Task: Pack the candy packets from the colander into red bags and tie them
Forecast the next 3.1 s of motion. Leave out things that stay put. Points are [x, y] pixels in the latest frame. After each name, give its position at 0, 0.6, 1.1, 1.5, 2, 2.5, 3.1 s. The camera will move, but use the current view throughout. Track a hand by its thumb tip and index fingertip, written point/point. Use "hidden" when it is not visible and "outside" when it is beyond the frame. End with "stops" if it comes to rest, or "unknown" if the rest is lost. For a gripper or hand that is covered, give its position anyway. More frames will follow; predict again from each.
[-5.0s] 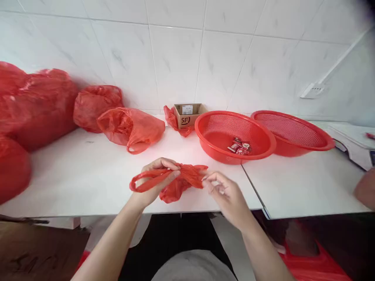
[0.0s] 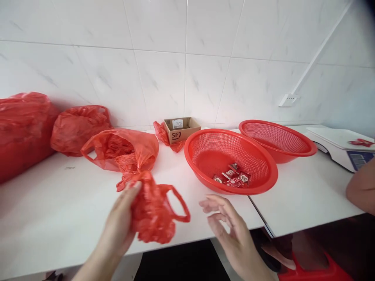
loose red plastic bag: hidden [167, 205] [158, 219] [161, 221] [163, 220] [177, 217] [225, 194]
red plastic colander with candy: [230, 162] [230, 162] [235, 168] [243, 152] [251, 134] [316, 122] [334, 132]
red plastic colander: [277, 140] [277, 140] [277, 140] [277, 140] [277, 140] [277, 140] [273, 151]
right hand: [209, 219]/[207, 197] [216, 199]/[214, 202] [257, 196]/[254, 194] unknown

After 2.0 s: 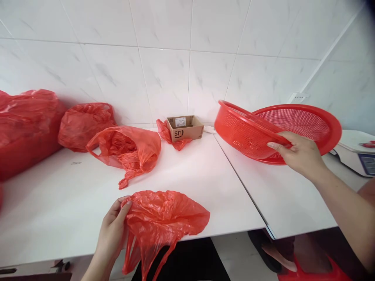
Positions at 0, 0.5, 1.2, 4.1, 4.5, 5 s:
knotted red plastic bag of candy: hidden hidden hidden [126, 200] [173, 181] [173, 181]
loose red plastic bag: [164, 217] [177, 215] [226, 194] [179, 150] stops
red plastic colander with candy: [255, 134] [326, 123] [347, 134] [300, 144] stops
red plastic colander: [302, 127] [302, 127] [273, 153] [236, 149] stops
left hand: [133, 201]/[132, 202] [158, 178]/[161, 178] [241, 160]/[238, 157] [92, 194]/[103, 193] [140, 194]/[145, 189] [164, 207]/[164, 196]
right hand: [267, 144]/[271, 139] [316, 135]/[324, 134] [339, 151]/[342, 144] [183, 168]/[194, 152] [211, 195]/[208, 191] [298, 165]/[299, 160]

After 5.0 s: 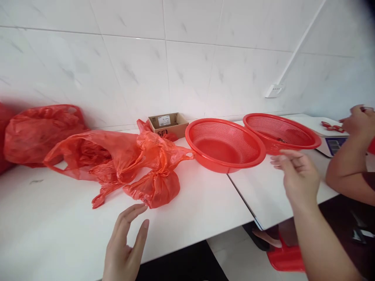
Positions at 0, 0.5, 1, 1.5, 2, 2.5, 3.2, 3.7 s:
knotted red plastic bag of candy: [156, 188] [156, 188] [156, 188] [155, 196] [158, 202] [166, 198] [139, 214] [146, 211]
left hand: [146, 222]/[146, 209] [146, 210]/[144, 200] [141, 205]/[140, 193] [152, 214]/[153, 213] [142, 223]/[143, 226] [162, 207]/[162, 195] [112, 210]/[112, 209] [113, 221]/[112, 220]
right hand: [280, 157]/[280, 152] [260, 167]/[263, 158] [245, 176]/[241, 169] [169, 199]/[166, 191] [191, 176]/[187, 179] [177, 206]/[170, 198] [207, 182]/[208, 185] [191, 183]/[191, 188]

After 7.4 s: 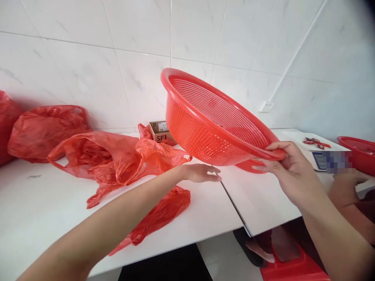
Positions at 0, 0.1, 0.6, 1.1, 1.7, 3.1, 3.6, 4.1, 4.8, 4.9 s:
knotted red plastic bag of candy: [164, 211] [164, 211] [158, 210] [153, 213] [140, 219] [130, 232] [158, 227] [151, 217] [143, 248] [144, 241]
red plastic colander with candy: [217, 121] [214, 127] [210, 150] [209, 155] stops
right hand: [263, 157]/[266, 150] [254, 159]/[257, 153] [225, 173]/[232, 164] [180, 187]/[178, 187] [153, 169]/[137, 171] [159, 207]/[167, 200] [159, 187]/[149, 184] [191, 187]/[188, 190] [148, 184]/[152, 177] [157, 182]/[157, 179]

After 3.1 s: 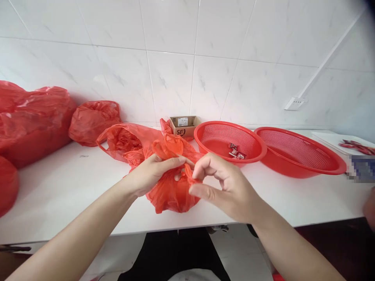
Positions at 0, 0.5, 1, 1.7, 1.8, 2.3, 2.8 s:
knotted red plastic bag of candy: [173, 190] [187, 196] [178, 191] [177, 209] [175, 205] [180, 192] [173, 210]
left hand: [184, 158]/[187, 171] [174, 172]/[185, 168] [147, 178]/[146, 187] [187, 178]/[179, 193] [182, 173]/[176, 188] [174, 188]/[178, 186] [176, 183]/[182, 176]
right hand: [196, 173]/[201, 171] [187, 167]/[178, 164] [211, 174]/[208, 176] [179, 163]/[181, 158] [184, 163]/[184, 162] [188, 184]/[187, 177] [181, 178]/[177, 177]

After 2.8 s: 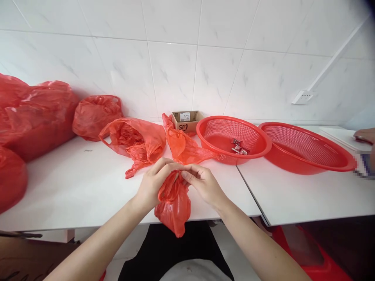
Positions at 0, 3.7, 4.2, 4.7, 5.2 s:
loose red plastic bag: [186, 148] [186, 148] [189, 160] [189, 167] [203, 180]
left hand: [178, 178]/[183, 171] [166, 151]/[166, 145] [160, 149]/[166, 139] [169, 154]/[168, 155] [180, 159]/[191, 155]
right hand: [182, 173]/[178, 172] [195, 165]/[197, 155] [220, 180]/[217, 172] [217, 180]/[205, 174] [224, 156]/[217, 150]

